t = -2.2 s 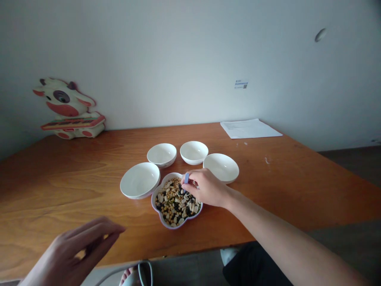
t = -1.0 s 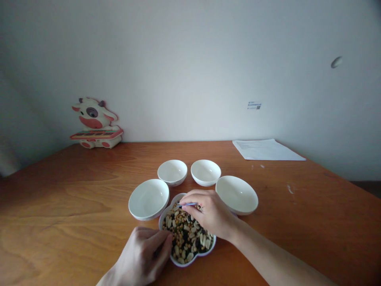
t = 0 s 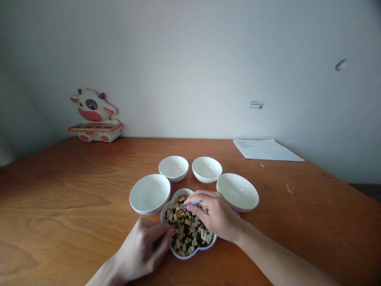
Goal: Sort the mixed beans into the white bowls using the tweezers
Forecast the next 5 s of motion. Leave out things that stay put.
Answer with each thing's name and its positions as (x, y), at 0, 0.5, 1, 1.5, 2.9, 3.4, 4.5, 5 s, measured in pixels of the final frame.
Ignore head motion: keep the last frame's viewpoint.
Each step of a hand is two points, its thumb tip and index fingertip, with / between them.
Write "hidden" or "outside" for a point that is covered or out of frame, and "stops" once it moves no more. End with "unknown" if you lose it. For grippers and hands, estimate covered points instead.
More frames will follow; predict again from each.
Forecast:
lavender tweezers: (193, 204) (194, 203) (193, 192) (174, 190) (189, 203) (194, 203) (196, 201) (195, 199)
pale peanut half: hidden hidden (176, 196) (146, 209) stops
left hand: (171, 231)/(164, 250) (172, 238)/(175, 243) (176, 256)/(181, 238) (177, 259)/(181, 239) (176, 258)/(175, 245) (178, 261)/(175, 246) (177, 260)/(176, 246) (177, 260)/(177, 248)
right hand: (188, 207)/(184, 208) (189, 204)/(185, 205) (189, 192)/(184, 192) (168, 192)/(164, 190) (185, 208)/(187, 212) (189, 208)/(190, 214) (191, 206)/(190, 206) (191, 204)/(191, 206)

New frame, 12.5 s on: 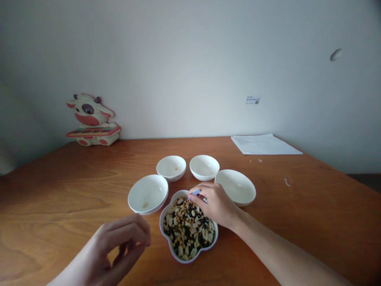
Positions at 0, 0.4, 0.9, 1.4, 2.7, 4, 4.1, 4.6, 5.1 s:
lavender tweezers: (194, 194) (199, 191) (194, 194) (198, 187) (183, 165) (183, 199) stops
right hand: (190, 195)/(187, 199) (193, 193)/(190, 198) (190, 196)/(187, 198) (193, 188)/(190, 189) (181, 165)/(179, 170) (180, 202)/(177, 205) (178, 203)/(174, 205) (179, 202)/(177, 208) (177, 204)/(175, 210)

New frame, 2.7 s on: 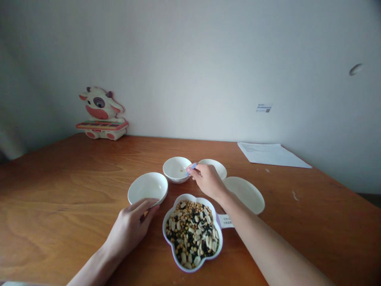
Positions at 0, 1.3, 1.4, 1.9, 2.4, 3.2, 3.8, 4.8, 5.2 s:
lavender tweezers: (191, 168) (190, 204) (189, 204) (191, 205) (190, 206) (192, 202) (193, 202) (202, 174) (193, 200)
left hand: (157, 208)/(160, 205) (169, 228)/(179, 225) (173, 232)/(181, 235) (170, 231)/(173, 234) (170, 230)/(176, 230) (170, 229)/(173, 236) (170, 230)/(178, 228) (172, 231)/(176, 236) (172, 231)/(177, 232)
right hand: (189, 168)/(186, 173) (187, 206)/(184, 209) (185, 207)/(181, 209) (187, 207)/(184, 213) (185, 208)/(183, 215) (187, 204)/(188, 213) (188, 204)/(190, 214) (197, 177)/(194, 178) (189, 201)/(190, 208)

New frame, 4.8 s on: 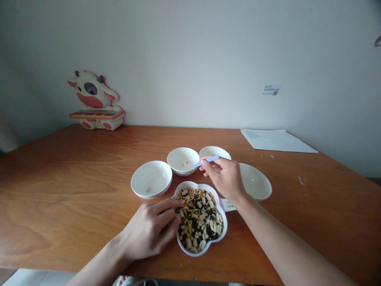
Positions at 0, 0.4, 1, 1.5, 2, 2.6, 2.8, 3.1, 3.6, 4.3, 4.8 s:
lavender tweezers: (207, 160) (198, 187) (199, 186) (198, 185) (208, 160) (210, 165) (207, 176) (205, 184) (207, 182) (205, 182) (203, 182)
right hand: (201, 163)/(199, 165) (194, 188)/(195, 195) (192, 189)/(195, 198) (192, 187)/(197, 198) (200, 159)/(200, 167) (202, 166)/(200, 172) (200, 179)/(200, 188) (198, 188)/(201, 198) (201, 186)/(204, 195) (200, 186)/(201, 194) (198, 187)/(200, 194)

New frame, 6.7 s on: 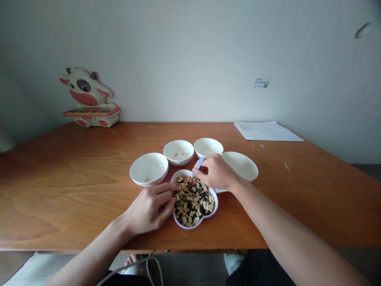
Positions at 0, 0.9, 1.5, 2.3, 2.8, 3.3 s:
lavender tweezers: (198, 166) (200, 145) (199, 149) (198, 168) stops
right hand: (194, 169)/(205, 178) (195, 145)/(196, 154) (191, 151)/(195, 159) (192, 173)/(195, 181) (191, 173)/(200, 183) (190, 172)/(196, 182)

